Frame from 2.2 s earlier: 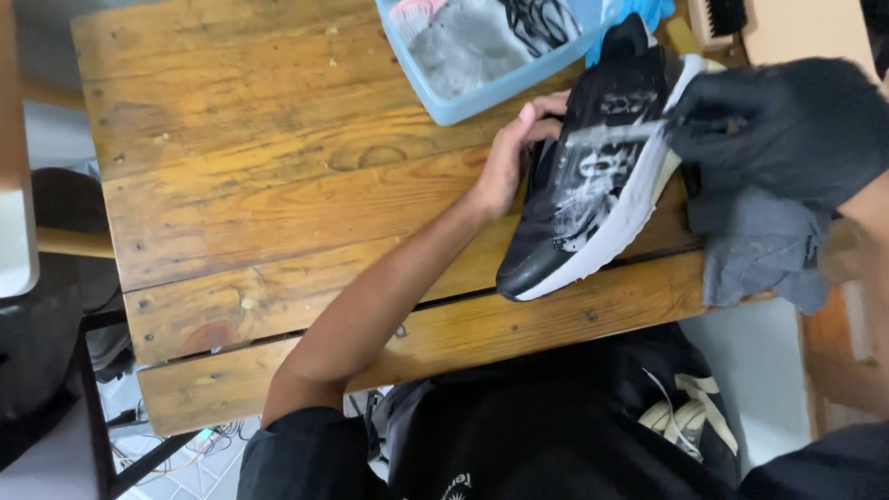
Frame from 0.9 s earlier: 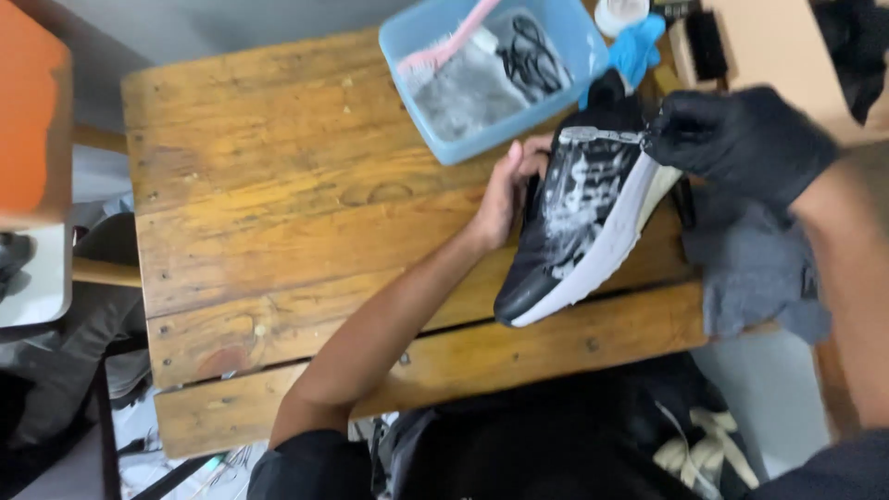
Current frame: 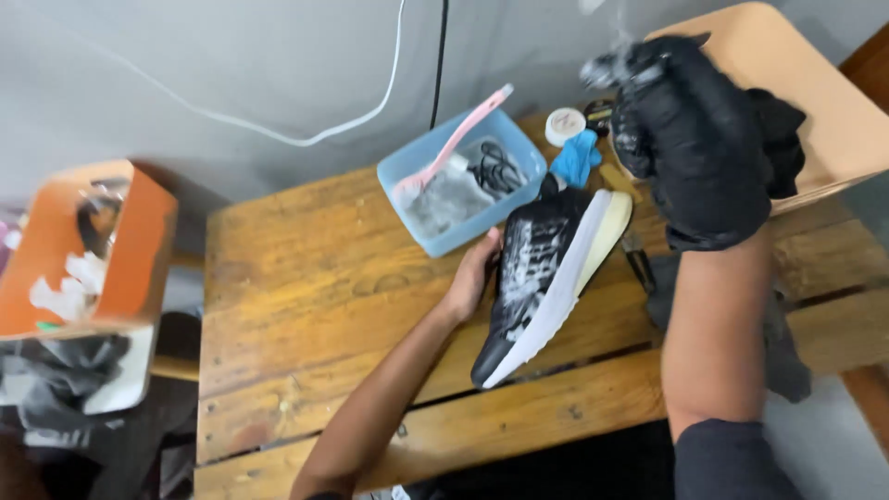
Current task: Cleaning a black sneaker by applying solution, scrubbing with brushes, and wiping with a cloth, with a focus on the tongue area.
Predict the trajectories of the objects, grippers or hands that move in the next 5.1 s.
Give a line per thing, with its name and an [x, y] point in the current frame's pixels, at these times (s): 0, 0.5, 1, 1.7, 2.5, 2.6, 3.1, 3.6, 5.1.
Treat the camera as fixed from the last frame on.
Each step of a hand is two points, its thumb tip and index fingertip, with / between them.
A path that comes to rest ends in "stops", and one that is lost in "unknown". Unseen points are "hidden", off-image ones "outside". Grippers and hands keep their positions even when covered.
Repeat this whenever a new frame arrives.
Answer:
clear toothbrush: [621, 42] [717, 1] [537, 29] [603, 79] [348, 1] [365, 3] [523, 30] [669, 35] [567, 317]
black rubber glove: [694, 146] [684, 121] [607, 156] [629, 108] [504, 88] [511, 79] [566, 167] [594, 178] [614, 164]
left hand: [497, 229]/[529, 228] [602, 177]/[573, 155] [544, 107]/[547, 121] [591, 149]/[569, 133] [412, 64]/[392, 67] [422, 67]/[402, 69] [533, 118]/[516, 107] [590, 140]/[586, 108] [522, 379]/[482, 316]
right hand: [649, 72]/[608, 72] [732, 15]/outside [594, 107]/[574, 97] [568, 131]/[567, 133] [639, 103]/[631, 79] [704, 39]/[700, 23] [574, 76]/[565, 70] [679, 19]/[670, 25] [597, 343]/[584, 324]

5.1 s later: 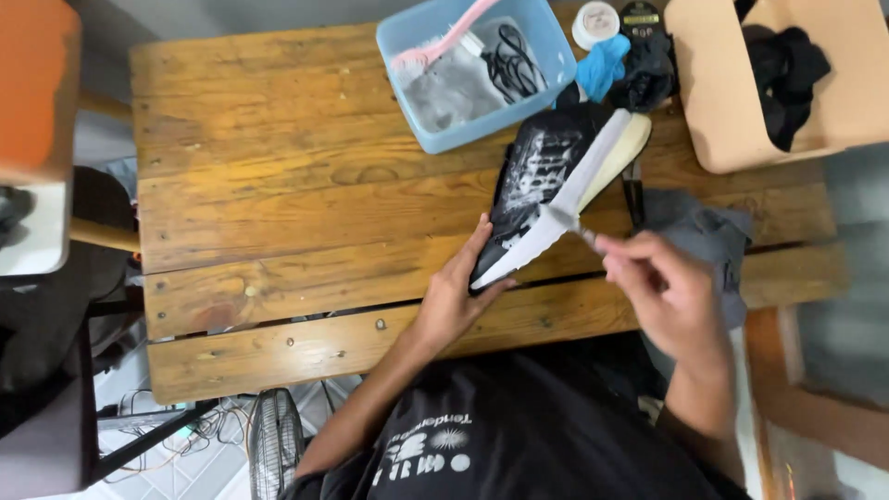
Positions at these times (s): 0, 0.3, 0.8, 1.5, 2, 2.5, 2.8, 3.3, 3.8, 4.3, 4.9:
black sneaker with white sole: [556, 181] [577, 192] [595, 205] [600, 172] [610, 180] [606, 169] [600, 156] [599, 167] [602, 180] [604, 192] [611, 192]
clear toothbrush: [586, 236] [597, 245] [617, 250] [609, 219] [623, 194] [629, 164] [614, 192] [597, 183] [610, 201] [618, 217] [620, 234]
left hand: [514, 288]/[486, 223] [507, 298]/[517, 246] [555, 319]/[518, 269] [558, 289]/[525, 212] [562, 303]/[524, 204] [556, 287]/[518, 203] [550, 283]/[515, 201] [557, 295]/[518, 207] [564, 308]/[529, 213] stops
right hand: [611, 265]/[602, 245] [604, 271]/[603, 265] [618, 265]/[634, 277] [624, 221]/[641, 230] [634, 198]/[652, 211] [634, 193]/[642, 201] [624, 199]/[646, 211] [613, 185]/[630, 199] [622, 202]/[638, 211] [632, 224]/[646, 229] [623, 266]/[638, 276]

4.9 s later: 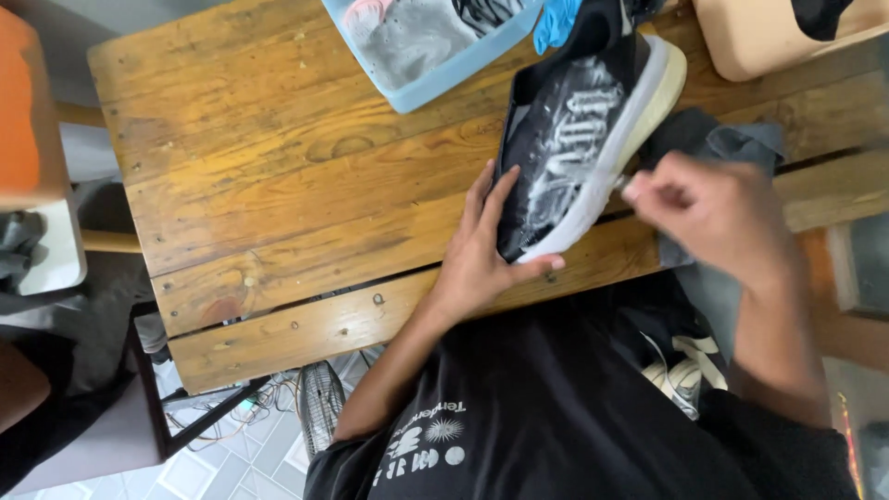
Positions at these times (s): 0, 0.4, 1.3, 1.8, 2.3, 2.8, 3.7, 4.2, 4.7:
black sneaker with white sole: [581, 136] [578, 133] [594, 154] [589, 150] [592, 156] [565, 154] [543, 158] [559, 144] [561, 168]
clear toothbrush: [614, 179] [576, 235] [577, 251] [596, 217] [618, 173] [658, 41] outside [657, 136] [638, 166]
left hand: [558, 269]/[514, 168] [553, 264]/[503, 166] [572, 279]/[523, 185] [567, 279]/[515, 181] [561, 282]/[514, 184] [501, 268]/[493, 183] [508, 235]/[512, 192] [577, 192]/[575, 139] [566, 168]/[587, 155]
right hand: [619, 215]/[637, 224] [607, 232]/[627, 252] [606, 254]/[609, 259] [619, 223]/[643, 237] [646, 168]/[648, 179] [669, 53]/[681, 59] outside [663, 159]/[671, 151] [644, 182]/[647, 174]

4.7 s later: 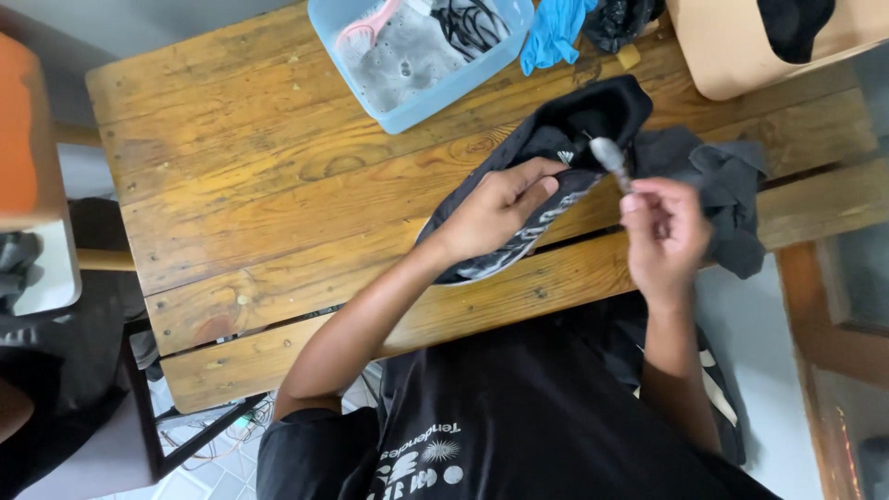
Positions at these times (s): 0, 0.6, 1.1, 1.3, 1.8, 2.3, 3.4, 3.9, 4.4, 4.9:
black sneaker with white sole: [545, 181] [536, 185] [536, 188] [540, 184] [542, 182] [551, 187] hidden hidden [531, 195] [521, 203]
clear toothbrush: [621, 178] [603, 192] [592, 204] [524, 241] [588, 201] [556, 229] hidden [585, 218] [568, 217] [552, 230]
left hand: [549, 181]/[570, 168] [530, 169]/[553, 160] [529, 172]/[556, 166] [529, 171]/[559, 165] [528, 158]/[553, 158] [527, 159]/[548, 160] unknown
right hand: [627, 194]/[630, 186] [606, 212]/[603, 222] [593, 225]/[595, 235] [542, 253]/[546, 263] [607, 217]/[606, 232] [574, 238]/[575, 248] [592, 216]/[601, 233] [593, 228]/[600, 233] [582, 228]/[588, 231] [561, 241]/[569, 247]

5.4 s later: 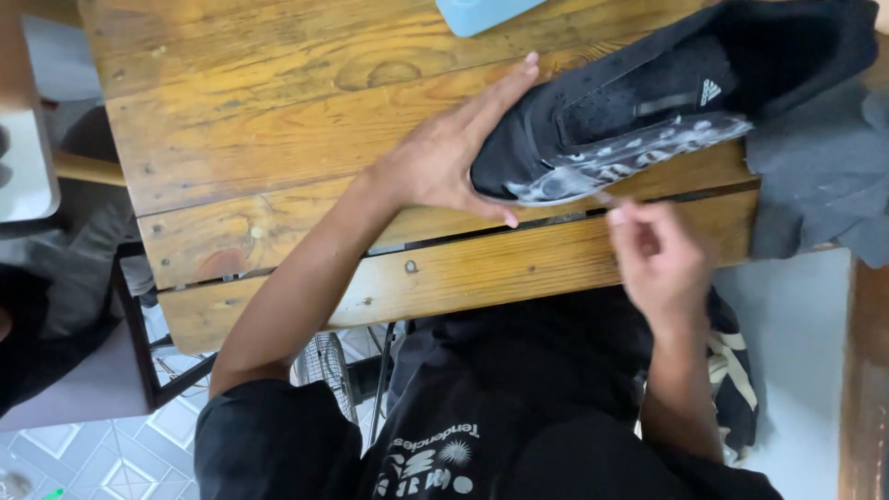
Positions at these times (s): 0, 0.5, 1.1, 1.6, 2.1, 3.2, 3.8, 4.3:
black sneaker with white sole: [653, 104] [649, 100] [660, 109] [660, 106] [657, 103] [663, 93] stops
clear toothbrush: [603, 197] [603, 191] [571, 218] [604, 203] [603, 197] [570, 205] [655, 164] [651, 158]
left hand: [521, 228]/[529, 73] [532, 219]/[527, 88] [529, 214]/[533, 90] [524, 215]/[530, 86] [529, 212]/[530, 87] [530, 214]/[531, 89] [526, 213]/[536, 90] [525, 210]/[539, 85]
right hand: [614, 217]/[623, 217] [612, 212]/[619, 226] [589, 228]/[594, 238] [624, 202]/[636, 194] [627, 183]/[639, 189] [582, 213]/[606, 234] [674, 172]/[684, 194] [670, 172]/[685, 192]

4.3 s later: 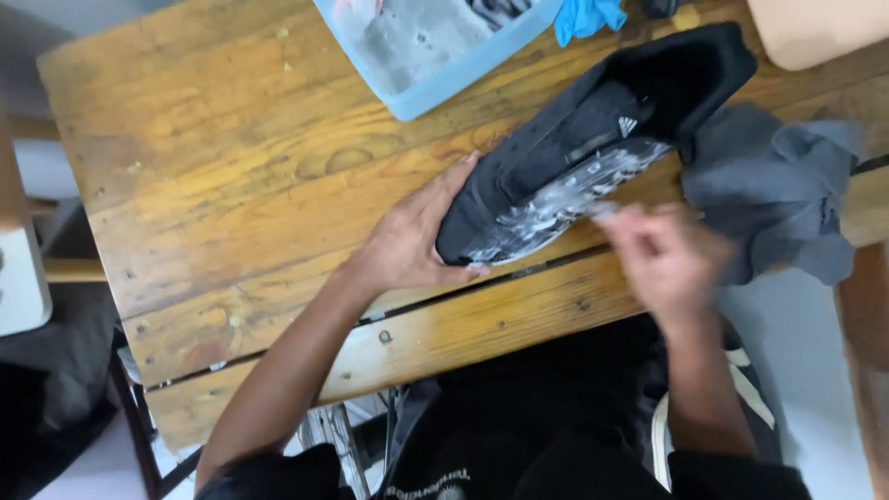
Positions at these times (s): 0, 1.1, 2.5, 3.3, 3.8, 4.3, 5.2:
black sneaker with white sole: [586, 153] [610, 154] [629, 143] [623, 149] [616, 159] stops
clear toothbrush: [594, 210] [684, 180] [672, 179] [676, 183] [677, 222] [563, 115] [592, 108]
gray cloth: [771, 187] [771, 187] [771, 187] [771, 187] [771, 187] [771, 187] [793, 184]
left hand: [482, 272]/[475, 160] [519, 224]/[521, 200] [604, 170]/[590, 165] [594, 158]/[584, 162] [652, 251]/[617, 221] [581, 168]/[550, 179] [561, 162]/[553, 161]
right hand: [614, 221]/[631, 239] [685, 195]/[686, 193] [675, 195]/[677, 195] [680, 203]/[679, 202] [653, 266]/[671, 256] [738, 173]/[777, 154] [728, 155]/[736, 175]

